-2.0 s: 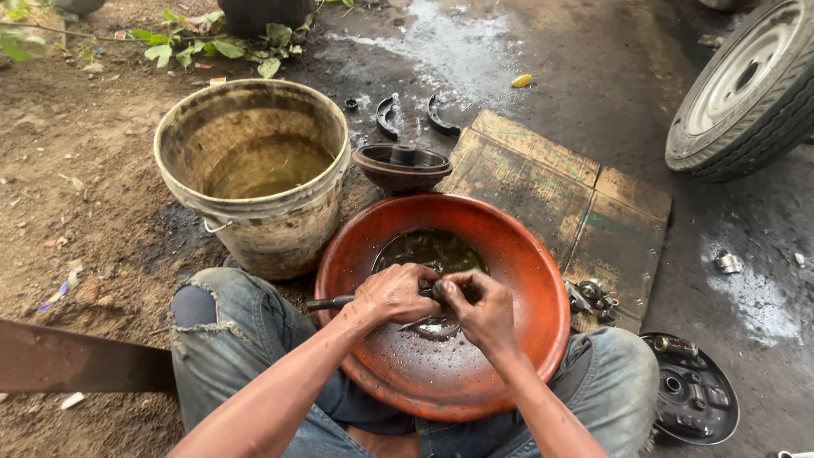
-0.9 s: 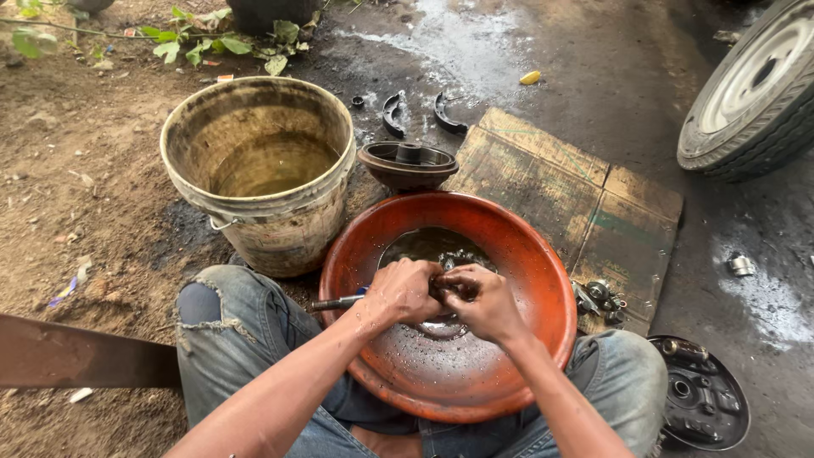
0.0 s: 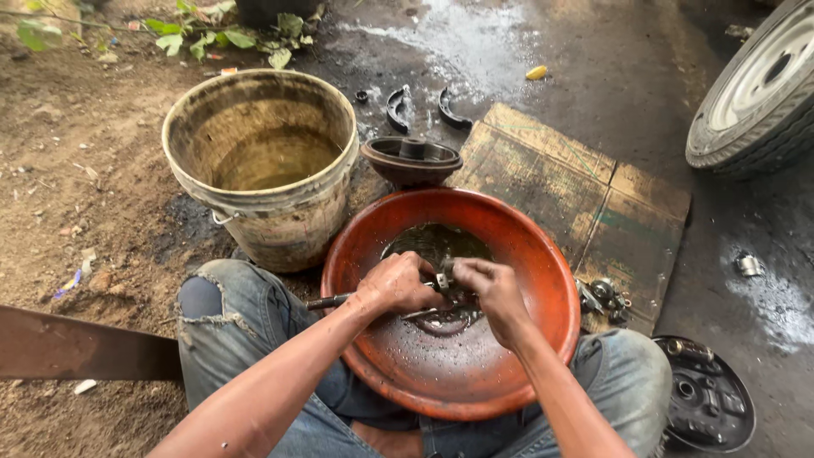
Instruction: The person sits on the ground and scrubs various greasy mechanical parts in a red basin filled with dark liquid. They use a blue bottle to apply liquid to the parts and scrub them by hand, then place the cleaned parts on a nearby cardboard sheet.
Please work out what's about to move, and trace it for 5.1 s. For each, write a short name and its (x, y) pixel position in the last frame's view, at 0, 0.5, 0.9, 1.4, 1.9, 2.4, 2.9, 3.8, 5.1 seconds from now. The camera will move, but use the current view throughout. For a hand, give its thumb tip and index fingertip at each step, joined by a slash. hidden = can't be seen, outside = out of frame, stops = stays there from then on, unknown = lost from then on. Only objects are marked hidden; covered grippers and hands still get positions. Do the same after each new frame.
long dark metal axle shaft: (379, 293) (382, 297) (383, 301) (400, 283) (379, 274) (387, 268) (397, 283) (413, 311) (440, 313)
small dark scrubbing pad: (449, 267) (444, 264) (449, 274) (472, 280) (449, 265) (466, 255) (453, 250) (477, 239) (428, 262)
left hand: (443, 306)/(433, 279) (447, 306)/(433, 281) (457, 306)/(440, 287) (462, 292)/(456, 271) (450, 293)/(444, 256) (441, 287)/(447, 257) (457, 276)/(451, 262) (422, 230)/(438, 268) (409, 239)/(423, 255)
right hand: (451, 269)/(444, 263) (451, 266)/(444, 264) (455, 270)/(454, 270) (476, 282)/(474, 275) (469, 279)/(456, 254) (469, 246)/(472, 260) (473, 265)/(462, 244) (484, 252)/(477, 238) (425, 261)/(430, 260)

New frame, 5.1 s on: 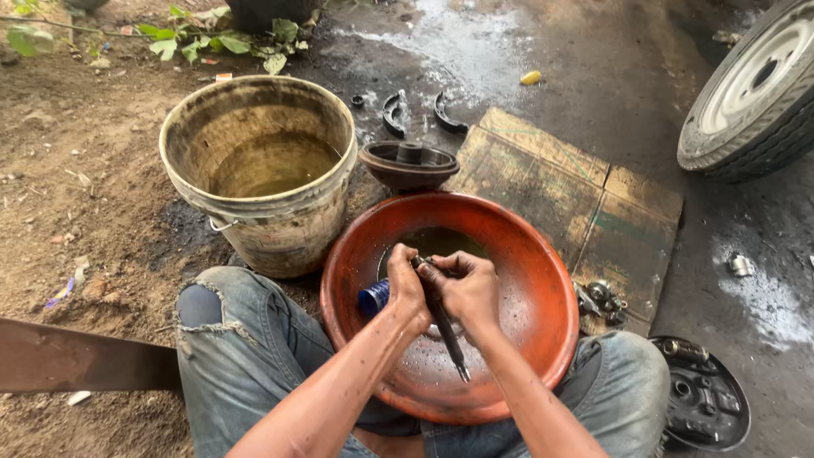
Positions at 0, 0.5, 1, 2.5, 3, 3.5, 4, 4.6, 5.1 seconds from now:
long dark metal axle shaft: (441, 319) (431, 300) (437, 308) (432, 270) (425, 269) (418, 265) (416, 267) (425, 281) (419, 278)
small dark scrubbing pad: (429, 268) (428, 274) (432, 281) hidden (437, 258) (431, 262) (425, 266) (449, 237) (428, 272)
left hand: (410, 245)/(424, 261) (422, 255)/(427, 268) (423, 261)/(433, 267) (460, 266)/(447, 264) (445, 275)/(450, 260) (434, 281)/(430, 259) (409, 267)/(413, 235) (437, 296)/(435, 261) (429, 286)/(440, 263)
right hand: (426, 268)/(431, 267) (425, 272)/(428, 273) (433, 263)/(432, 267) (465, 280)/(460, 260) (437, 266)/(432, 246) (413, 254)/(431, 254) (424, 265)/(424, 250) (447, 242)/(451, 230) (435, 280)/(429, 262)

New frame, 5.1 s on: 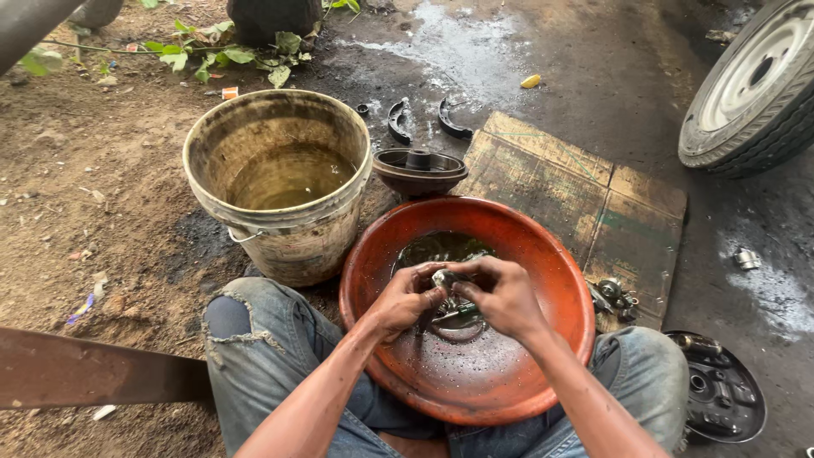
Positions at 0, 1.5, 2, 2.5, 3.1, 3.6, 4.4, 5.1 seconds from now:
long dark metal axle shaft: (439, 285) (452, 299) (451, 290) (401, 297) (425, 298) (436, 295) (398, 236) (619, 265)
small blue plastic bottle: (390, 307) (390, 307) (390, 307) (398, 306) (475, 244) (482, 254) (420, 321) (429, 311)
small dark scrubbing pad: (452, 279) (463, 286) (494, 287) (513, 305) stops
left hand: (449, 292)/(459, 269) (472, 318)/(468, 296) (458, 305)/(461, 276) (419, 272)/(414, 276) (442, 256)/(446, 262) (443, 290)/(453, 254) (416, 240)/(402, 212) (456, 288)/(435, 256)
right hand: (456, 286)/(449, 268) (465, 293)/(461, 283) (499, 292)/(492, 279) (433, 313)/(413, 286) (492, 255)/(469, 220) (502, 258)/(465, 224) (432, 281)/(434, 235) (607, 270)/(620, 263)

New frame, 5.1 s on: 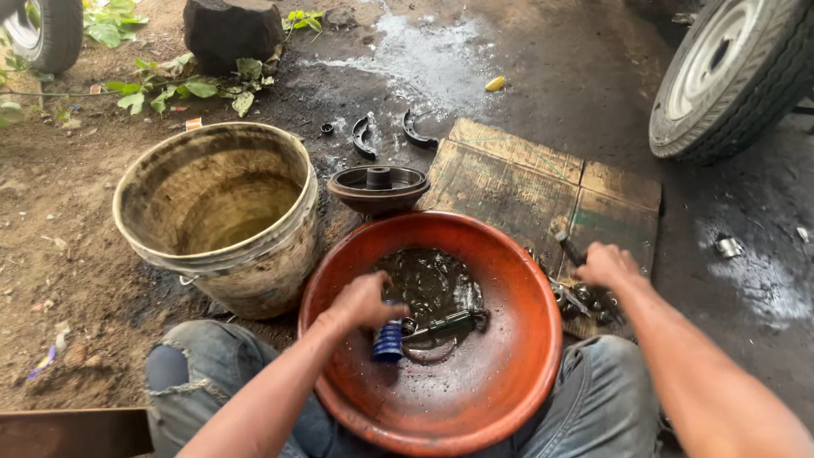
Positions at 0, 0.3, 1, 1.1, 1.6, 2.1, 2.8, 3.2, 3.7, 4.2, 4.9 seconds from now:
long dark metal axle shaft: (584, 270) (565, 280) (567, 291) stops
small blue plastic bottle: (388, 336) (382, 338) (344, 334) (341, 335) (376, 336) (370, 336) (381, 312) (379, 321) (375, 334) (372, 333) (360, 344)
green-handled screwdriver: (438, 327) (438, 327) (426, 334) (430, 339) (454, 310) (428, 319) (427, 329) stops
round black brake backing plate: (690, 386) (690, 386) (690, 386) (690, 386) (690, 386) (690, 386) (690, 386) (691, 385) (676, 382) (646, 290) (431, 280)
left hand: (408, 312)/(388, 278) (403, 342)/(389, 295) (387, 335)/(402, 327) (389, 333)/(405, 317) (371, 296)/(378, 293) (367, 300)/(370, 298) (418, 330)/(421, 321) (419, 315)/(421, 307) (405, 304)/(407, 297) (397, 300)/(399, 294) (416, 316)/(417, 270)
right hand: (572, 275)/(586, 267) (562, 284)/(573, 273) (456, 336)/(445, 317) (467, 341)/(459, 325) (492, 314)/(480, 314) (450, 328)/(447, 317) (577, 276)/(583, 275) (644, 348)/(681, 326) (650, 342)/(666, 326) (641, 277)/(650, 256) (420, 249)/(423, 230)

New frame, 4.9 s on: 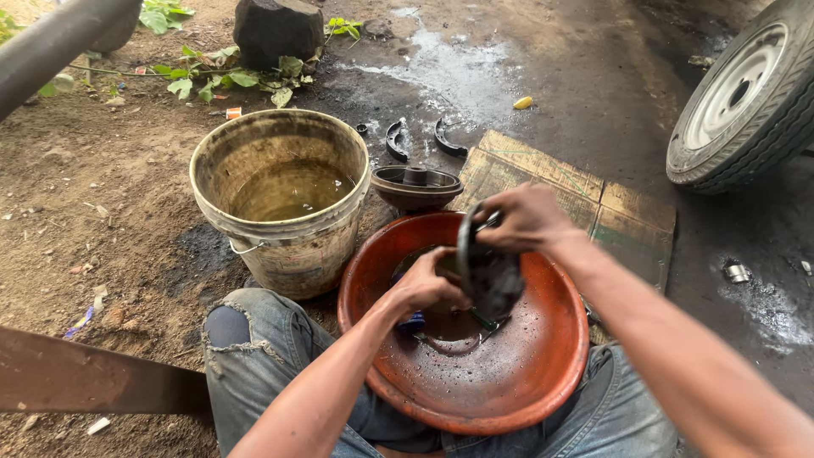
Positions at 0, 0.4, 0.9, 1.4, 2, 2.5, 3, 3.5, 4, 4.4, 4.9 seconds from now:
round black brake backing plate: (488, 265) (435, 312) (417, 319) (421, 329) (419, 316) (421, 317) (423, 312) (422, 309) (416, 295) (422, 303) (432, 304)
small dark scrubbing pad: hidden hidden (491, 288) (483, 290) (411, 296) (417, 278) (459, 258) (444, 270) (424, 286) (428, 293) (437, 298)
left hand: (470, 297)/(467, 258) (424, 310)/(427, 304) (412, 281)/(404, 286) (402, 280)/(401, 296) (390, 252)/(416, 274) (387, 257)/(408, 275) (429, 294)/(411, 277) (428, 307)/(415, 267) (436, 297)/(413, 249) (437, 300)/(427, 252) (450, 305)/(442, 255)
right hand: (476, 236)/(477, 220) (423, 292)/(417, 272) (482, 296)/(485, 274) (480, 299)/(476, 291) (410, 294)/(408, 282) (407, 284)/(409, 279) (464, 256)/(460, 252) (492, 296)/(480, 287) (435, 296)/(429, 282) (441, 289)/(428, 279) (466, 286)/(442, 282)

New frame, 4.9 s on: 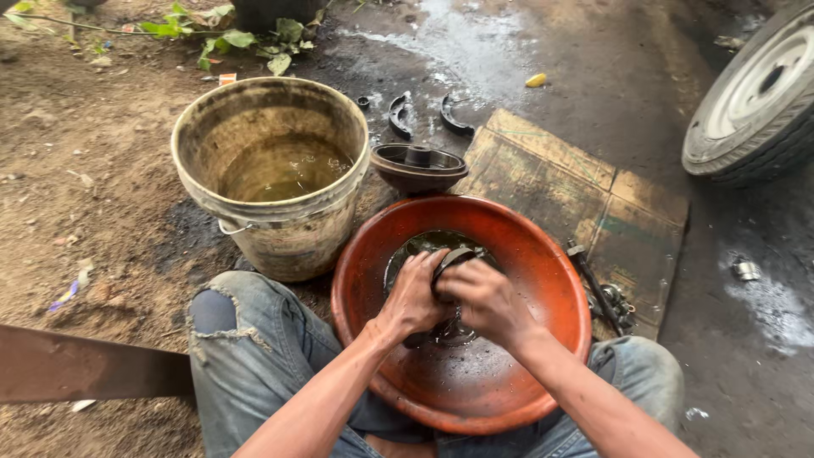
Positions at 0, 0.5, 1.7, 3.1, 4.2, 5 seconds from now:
small dark scrubbing pad: (443, 289) hidden (449, 263) (491, 268) (427, 285) (428, 293)
left hand: (456, 296)/(449, 243) (454, 299)/(444, 247) (436, 299)/(418, 245) (433, 299)/(409, 247) (417, 255)/(424, 267) (411, 264)/(424, 264)
right hand: (473, 277)/(448, 272) (463, 274)/(445, 278) (457, 265)/(450, 252) (492, 269)/(486, 259) (431, 293)/(427, 278) (426, 293)/(428, 287)

